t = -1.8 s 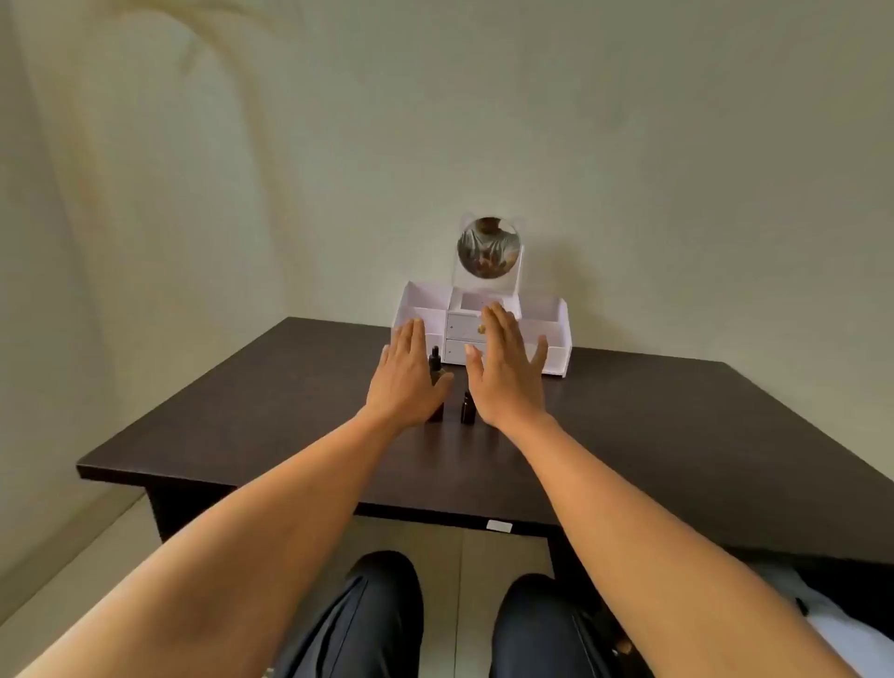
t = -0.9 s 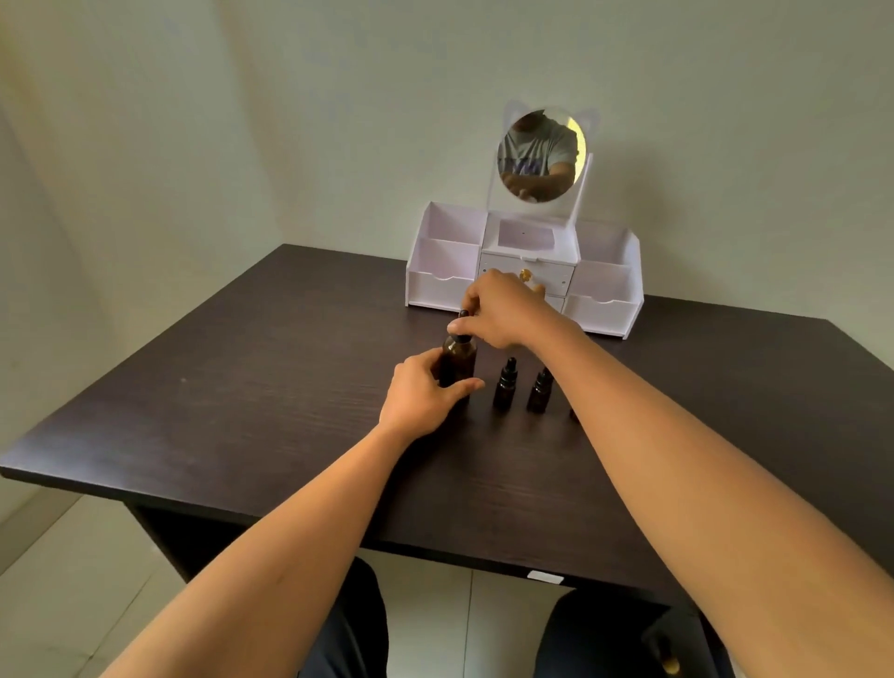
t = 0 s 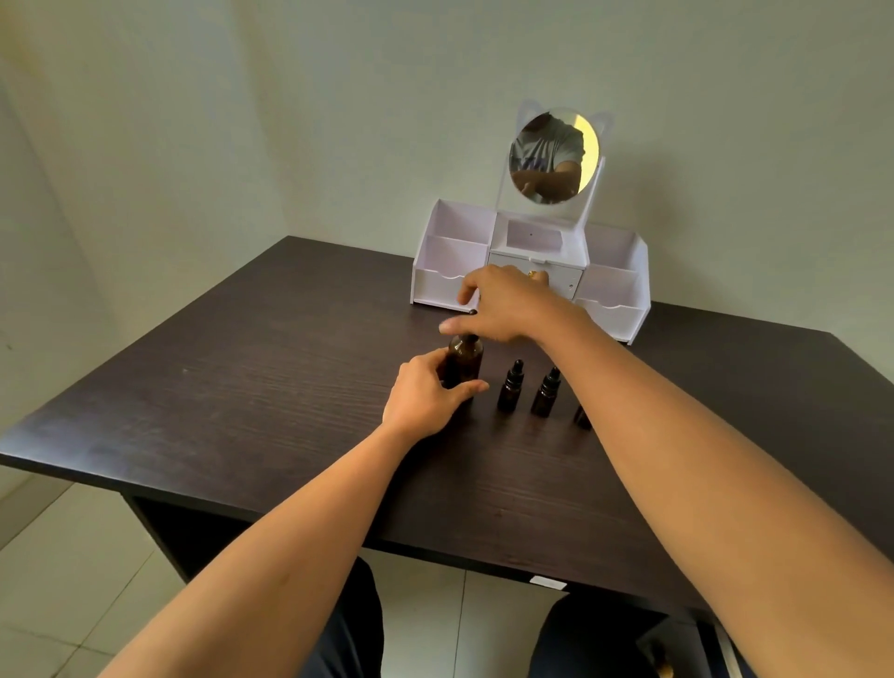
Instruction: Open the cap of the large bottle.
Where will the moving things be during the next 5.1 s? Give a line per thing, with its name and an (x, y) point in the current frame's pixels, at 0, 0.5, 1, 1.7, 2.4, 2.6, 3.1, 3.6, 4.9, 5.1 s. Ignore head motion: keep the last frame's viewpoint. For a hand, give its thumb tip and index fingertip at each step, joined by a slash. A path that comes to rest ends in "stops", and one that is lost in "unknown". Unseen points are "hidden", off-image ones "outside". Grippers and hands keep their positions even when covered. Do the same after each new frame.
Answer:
small dark glass bottle: (508, 396) (508, 396) (508, 396) (445, 413) stops
small black dropper cap: (517, 372) (517, 372) (515, 373) (452, 394) (454, 388) (454, 393) (494, 367) (490, 388) stops
left hand: (486, 382)/(462, 353) (486, 381)/(462, 351) (486, 383)/(463, 353) (470, 427)/(451, 397) (473, 427)/(452, 407) stops
right hand: (440, 323)/(461, 305) (460, 329)/(451, 289) (493, 364)/(493, 325) (427, 386)/(463, 384) (458, 397)/(438, 382) (439, 386)/(445, 385) (495, 365)/(499, 362) (505, 351)/(498, 349) (468, 307)/(472, 313) (465, 312)/(469, 316)

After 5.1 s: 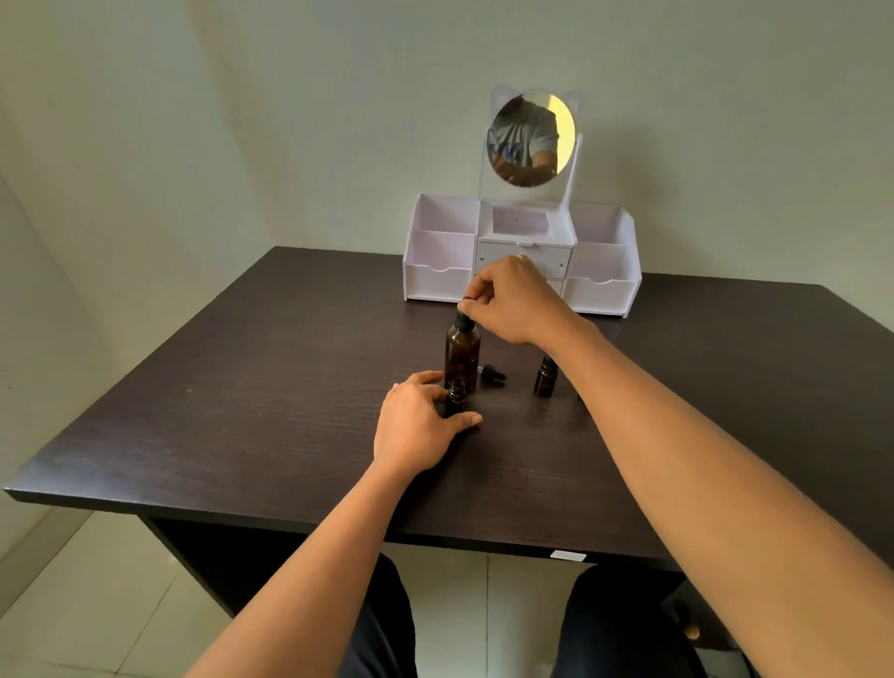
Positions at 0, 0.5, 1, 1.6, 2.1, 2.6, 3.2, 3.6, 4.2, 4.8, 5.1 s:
large black-capped glass dropper: (464, 320) (467, 321) (465, 322) (463, 320) (461, 324) (462, 324) (457, 322) (458, 321) (461, 319) (464, 298) (491, 242)
left hand: (477, 414)/(452, 399) (478, 413)/(452, 396) (479, 414)/(453, 395) (478, 413)/(452, 394) (486, 406)/(459, 384) stops
right hand: (459, 302)/(464, 306) (464, 301)/(467, 308) (462, 303)/(465, 310) (461, 305)/(462, 306) (460, 310)/(462, 312) (461, 310)/(463, 313) (453, 305)/(458, 310) (458, 304)/(459, 305) (454, 296)/(467, 296) (466, 278)/(457, 272) (505, 221)/(496, 219)

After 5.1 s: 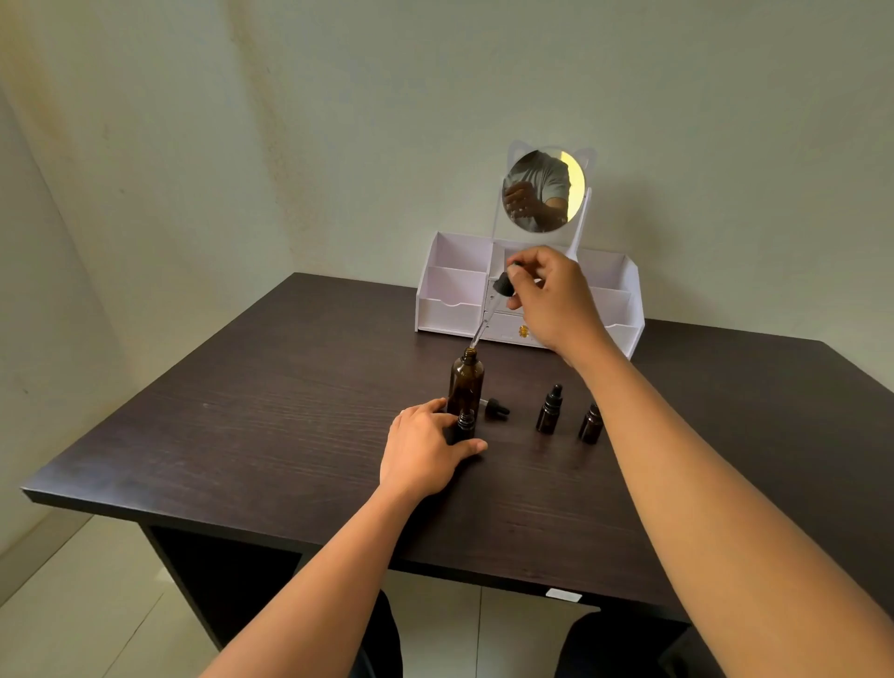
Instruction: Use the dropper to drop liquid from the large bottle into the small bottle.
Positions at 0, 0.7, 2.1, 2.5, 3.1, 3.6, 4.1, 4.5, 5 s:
large black-capped glass dropper: (503, 285) (527, 339) (516, 353) (515, 352) (496, 349) (485, 354) (486, 354) (486, 352) (511, 285)
right hand: (516, 265)/(508, 263) (540, 323)/(535, 321) (525, 334)/(525, 340) (525, 337)/(525, 341) (498, 332)/(498, 326) (482, 336)/(490, 330) (476, 345)/(487, 339) (476, 343)/(489, 333) (503, 275)/(526, 267)

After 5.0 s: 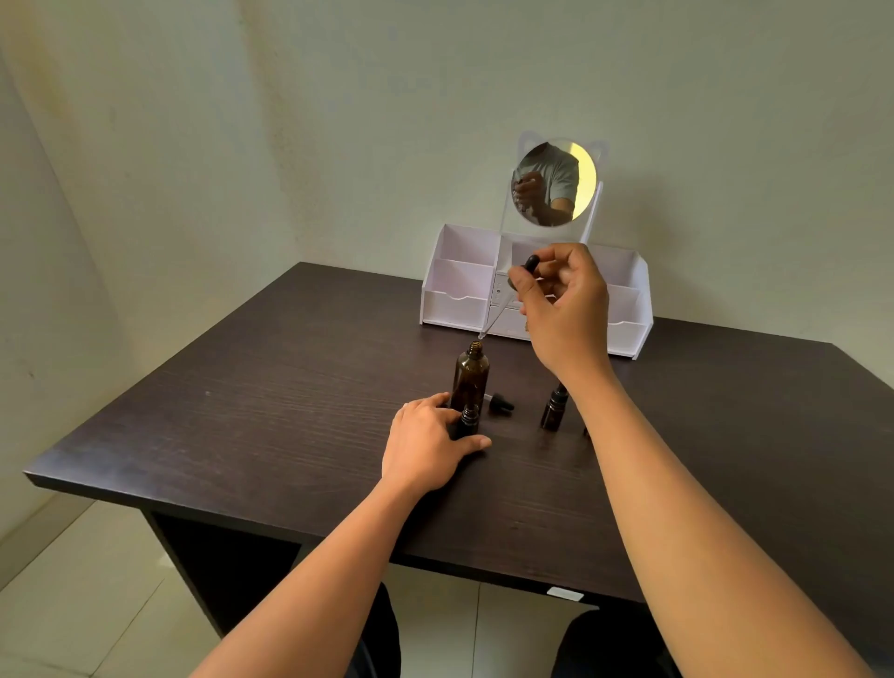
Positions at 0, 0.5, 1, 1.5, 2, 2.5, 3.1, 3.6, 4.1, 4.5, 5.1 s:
large black-capped glass dropper: (520, 278) (479, 322) (475, 348) stops
right hand: (512, 268)/(535, 261) (478, 303)/(479, 299) (470, 328)/(474, 330) (472, 327)/(474, 329) (472, 327)/(474, 329) (472, 324)/(471, 326) (471, 326)/(473, 326) (473, 327)/(475, 327) (473, 327)/(476, 327) (482, 334)/(482, 327) (481, 330)/(480, 331)

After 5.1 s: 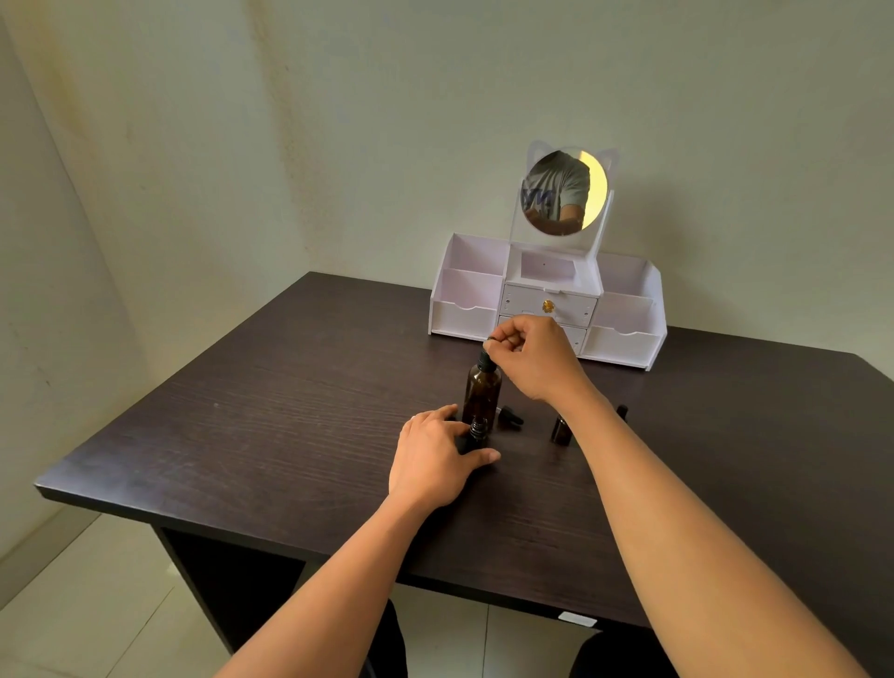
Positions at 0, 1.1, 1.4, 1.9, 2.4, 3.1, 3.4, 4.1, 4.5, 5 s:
large black-capped glass dropper: (486, 361) (573, 269) (574, 316) (551, 359) (539, 364) (535, 362) (533, 362) (525, 358) (506, 367) (500, 367)
right hand: (490, 343)/(489, 343) (590, 250)/(587, 249) (590, 302)/(585, 303) (563, 345)/(563, 346) (550, 349)/(551, 347) (545, 348)/(545, 346) (541, 344)/(543, 342) (519, 351)/(539, 329) (501, 354)/(511, 346) (495, 354)/(506, 349)

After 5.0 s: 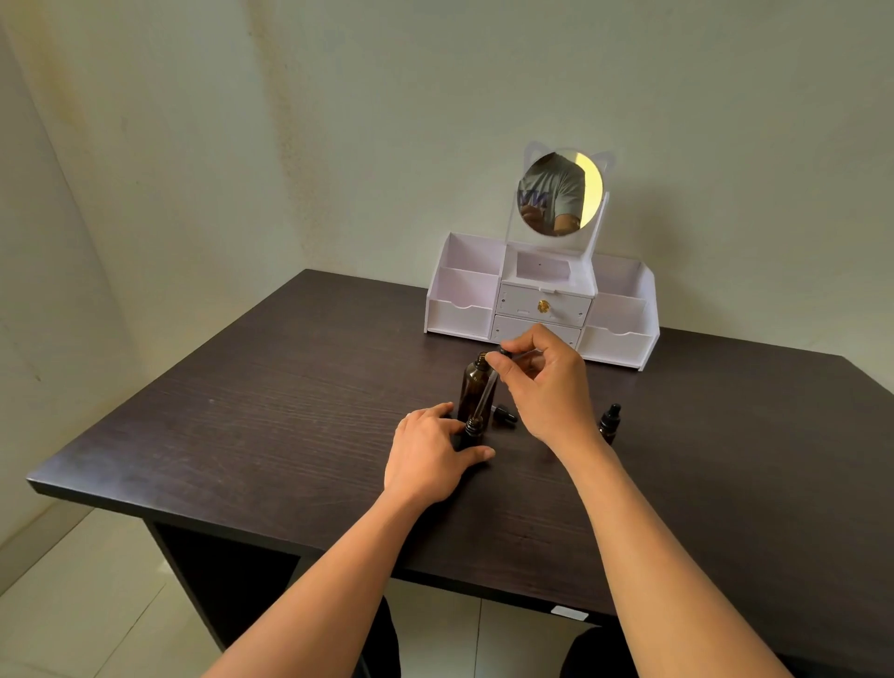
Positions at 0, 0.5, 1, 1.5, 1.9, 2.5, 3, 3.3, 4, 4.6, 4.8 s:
large black-capped glass dropper: (496, 365) (529, 299) (491, 331) (483, 358) stops
right hand: (491, 352)/(502, 347) (521, 292)/(539, 277) (494, 312)/(490, 302) (476, 338)/(478, 340) (483, 341)/(483, 334) (485, 336)/(482, 339) stops

